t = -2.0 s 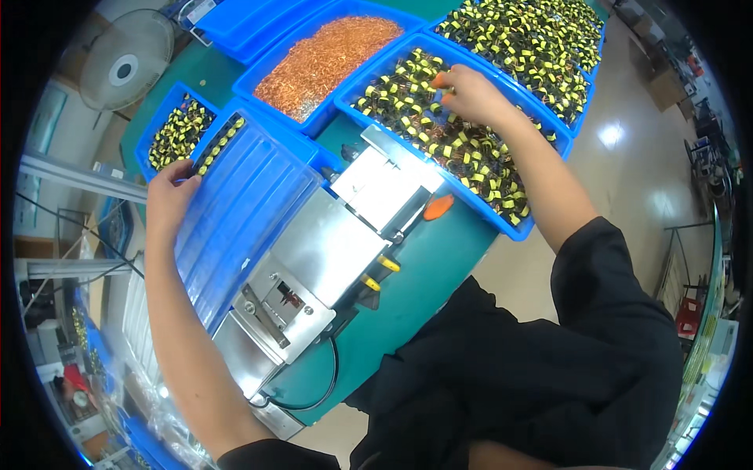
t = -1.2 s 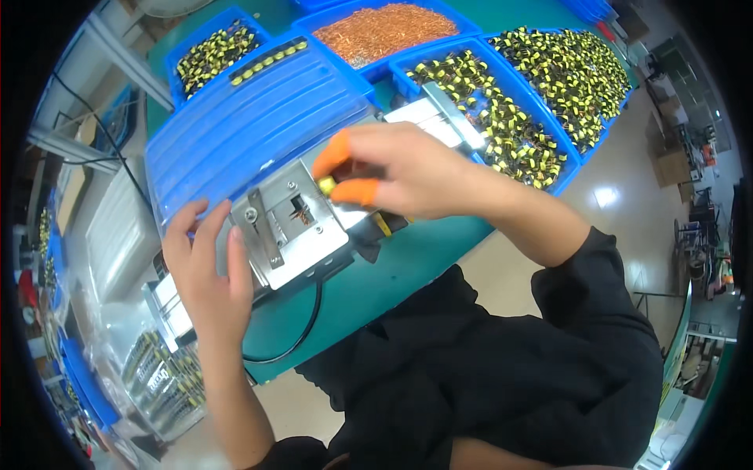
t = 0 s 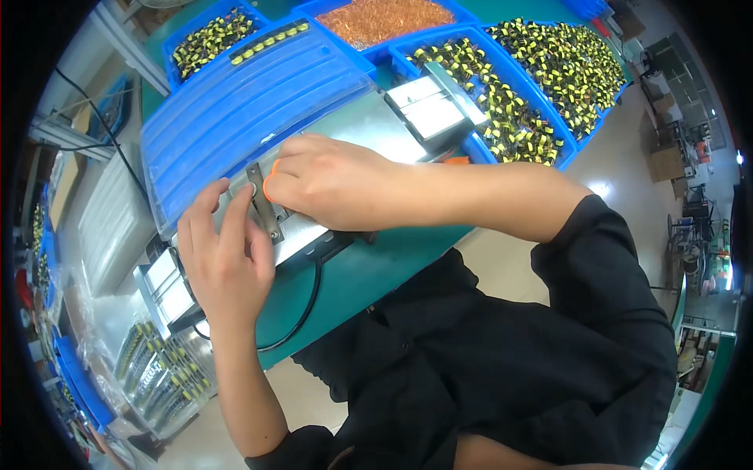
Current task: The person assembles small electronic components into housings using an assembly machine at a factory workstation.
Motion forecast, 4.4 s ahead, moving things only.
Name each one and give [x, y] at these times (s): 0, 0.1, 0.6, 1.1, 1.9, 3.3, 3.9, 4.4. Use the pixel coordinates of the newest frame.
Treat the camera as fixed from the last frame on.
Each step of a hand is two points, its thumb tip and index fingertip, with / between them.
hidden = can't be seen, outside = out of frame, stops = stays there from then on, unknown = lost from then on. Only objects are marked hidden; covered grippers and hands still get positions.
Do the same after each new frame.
yellow-taped black component: hidden hidden [285, 198] [274, 202] [191, 81] [227, 69] stops
yellow-taped black component: hidden hidden hidden hidden [477, 74] [288, 190] [288, 194] [282, 198]
left hand: [243, 223]/[242, 191] [243, 224]/[243, 192] [274, 233]/[268, 193] [272, 234]/[267, 194] [189, 82]/[187, 65] [236, 209]/[229, 192] [237, 210]/[232, 194] [284, 233]/[273, 194]
right hand: [294, 196]/[293, 195] [293, 196]/[291, 194] [304, 160]/[300, 141] [490, 54]/[486, 44] [471, 80]/[469, 67] [302, 195]/[292, 182] [301, 203]/[289, 187] [339, 96]/[331, 68]

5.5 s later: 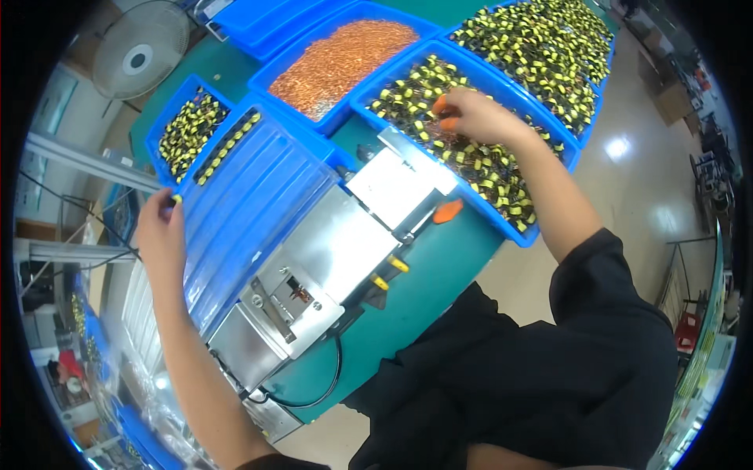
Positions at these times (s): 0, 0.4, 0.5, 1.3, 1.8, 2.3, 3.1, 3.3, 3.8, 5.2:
yellow-taped black component: [173, 201] [197, 178] [201, 175] [197, 186] stops
yellow-taped black component: hidden [449, 80] [445, 80] [294, 288] [284, 298] [282, 303] [281, 299] [253, 303] [185, 197] [193, 192]
yellow-taped black component: hidden hidden hidden hidden hidden hidden hidden hidden [447, 82] [294, 288]
left hand: [176, 206]/[166, 189] [199, 182]/[192, 168] [198, 183]/[190, 168] [253, 321]/[256, 339] [261, 316]/[261, 335] [281, 323]/[267, 310] [290, 311]/[272, 292] [253, 307]/[240, 292] [184, 201]/[174, 188] [251, 326]/[241, 314]
right hand: [444, 125]/[439, 113] [446, 91]/[438, 75] [441, 91]/[431, 72] [307, 284]/[293, 278] [302, 293]/[300, 291] [295, 287]/[287, 281] [461, 88]/[451, 81] [450, 101]/[436, 90] [445, 90]/[438, 75] [297, 291]/[298, 268]

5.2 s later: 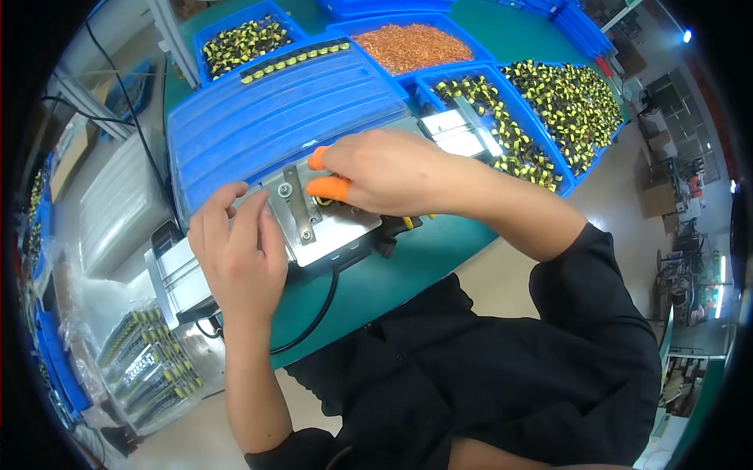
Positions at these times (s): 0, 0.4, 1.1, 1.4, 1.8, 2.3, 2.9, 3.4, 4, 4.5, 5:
yellow-taped black component: [324, 196] [319, 199] [321, 196] [304, 201] [213, 117] [226, 88] [241, 82] stops
yellow-taped black component: hidden hidden hidden hidden hidden [499, 96] [370, 165] [324, 198] [321, 197] [316, 201] [225, 126]
left hand: [262, 215]/[262, 194] [268, 211]/[269, 191] [310, 232]/[310, 190] [306, 207]/[299, 191] [218, 120]/[214, 98] [230, 94]/[230, 79] [261, 201]/[255, 179] [267, 209]/[261, 194] [306, 232]/[302, 190] [306, 233]/[304, 192] [221, 134]/[220, 115]
right hand: [331, 196]/[338, 177] [331, 208]/[323, 191] [492, 80]/[487, 65] [492, 120]/[487, 113] [479, 125]/[476, 111] [493, 102]/[493, 89] [383, 180]/[363, 156] [339, 202]/[331, 193] [345, 176]/[323, 142] [501, 98]/[498, 88] [473, 124]/[469, 111]

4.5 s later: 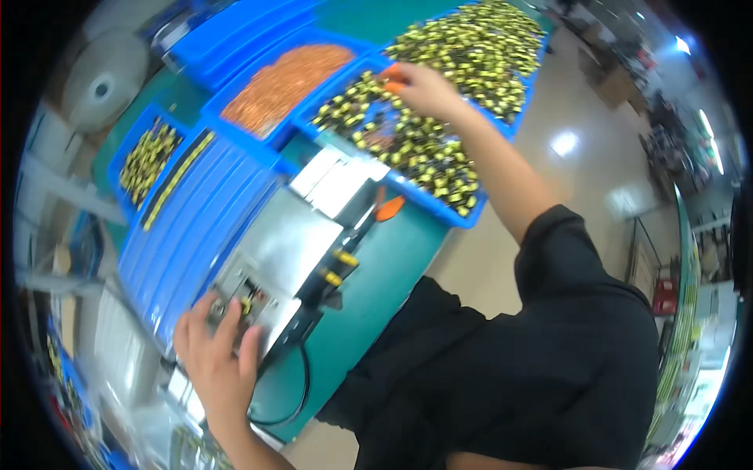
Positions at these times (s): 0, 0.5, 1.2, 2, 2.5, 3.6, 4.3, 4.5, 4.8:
yellow-taped black component: [245, 305] [152, 279] [140, 231] stops
yellow-taped black component: hidden hidden hidden [391, 92] [376, 121] [313, 295] [317, 349] [277, 314] [254, 282]
yellow-taped black component: hidden hidden hidden hidden [362, 121] [301, 331] [297, 366] [294, 371] [289, 377]
left hand: [253, 331]/[232, 303] [154, 284]/[146, 268] [143, 233]/[137, 217] [205, 333]/[192, 314] [230, 339]/[213, 319] [301, 336]/[291, 310] [305, 347]/[309, 342] [285, 351]/[287, 337] [297, 366]/[291, 354]
right hand: [389, 88]/[384, 78] [381, 124]/[373, 112] [386, 106]/[381, 100] [388, 100]/[379, 86] [389, 126]/[366, 93] [327, 292]/[303, 280] [329, 348]/[301, 340] [294, 316]/[266, 303] [269, 280]/[250, 271]

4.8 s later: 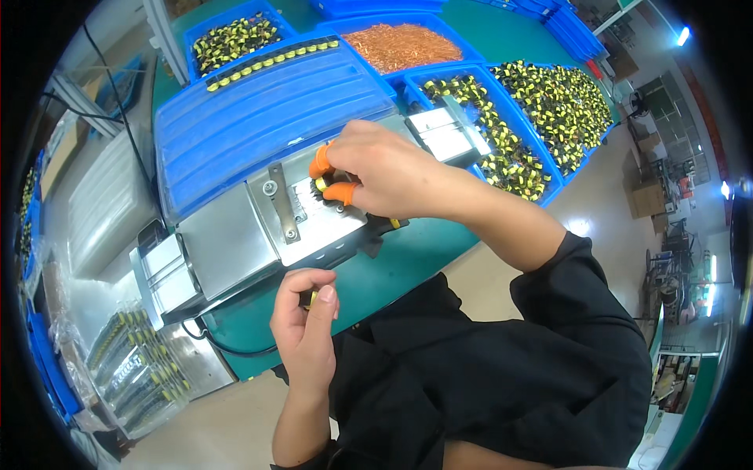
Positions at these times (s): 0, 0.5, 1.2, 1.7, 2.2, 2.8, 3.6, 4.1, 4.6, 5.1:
yellow-taped black component: [324, 183] [313, 192] [302, 203] [302, 198] [304, 198] [300, 204] [179, 104] [187, 103] [205, 93] [205, 93]
yellow-taped black component: [309, 298] [298, 298] [307, 296] [358, 252] [419, 199] [374, 136] [384, 127] [357, 143] [305, 197] [295, 202]
left hand: [326, 289]/[324, 274] [314, 298]/[313, 278] [320, 296]/[323, 278] [259, 302]/[296, 239] [298, 228]/[297, 199] [303, 223]/[294, 199] [177, 110]/[177, 94] [186, 105]/[179, 78] [248, 219]/[236, 172] [256, 219]/[251, 178]
right hand: [336, 190]/[321, 173] [323, 198]/[311, 183] [313, 209]/[309, 199] [347, 317]/[324, 301] [417, 224]/[404, 187] [381, 161]/[362, 135] [393, 148]/[373, 115] [368, 158]/[347, 130] [319, 202]/[309, 190] [310, 210]/[303, 202]

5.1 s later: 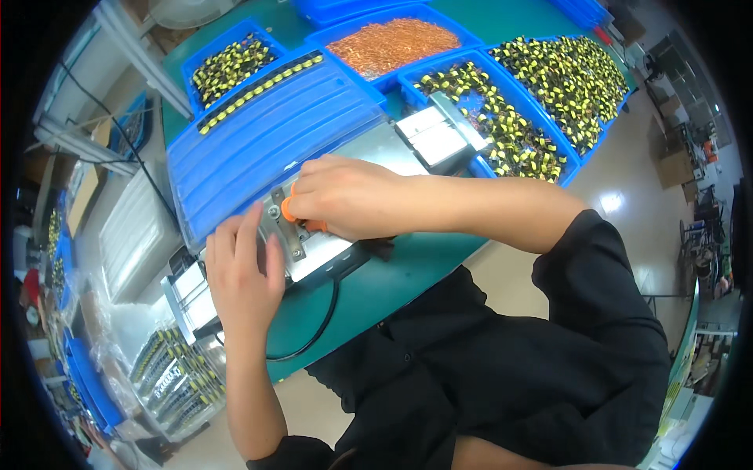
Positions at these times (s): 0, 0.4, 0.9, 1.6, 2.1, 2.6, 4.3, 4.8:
yellow-taped black component: [314, 213] [318, 214] [316, 206] [193, 138] [200, 134] hidden [221, 112] [221, 112]
yellow-taped black component: hidden hidden hidden [473, 88] [473, 82] [326, 199] [293, 223] [197, 156]
left hand: [268, 238]/[257, 204] [299, 264]/[287, 220] [307, 225]/[294, 212] [189, 147]/[186, 134] [196, 143]/[194, 127] [211, 160]/[207, 135] [301, 226]/[288, 215] [204, 168]/[194, 150]
right hand: [317, 225]/[309, 218] [460, 57]/[455, 46] [453, 123]/[456, 112] [474, 95]/[469, 82] [472, 91]/[467, 72] [339, 207]/[329, 193] [454, 112]/[451, 93] [473, 81]/[471, 67]

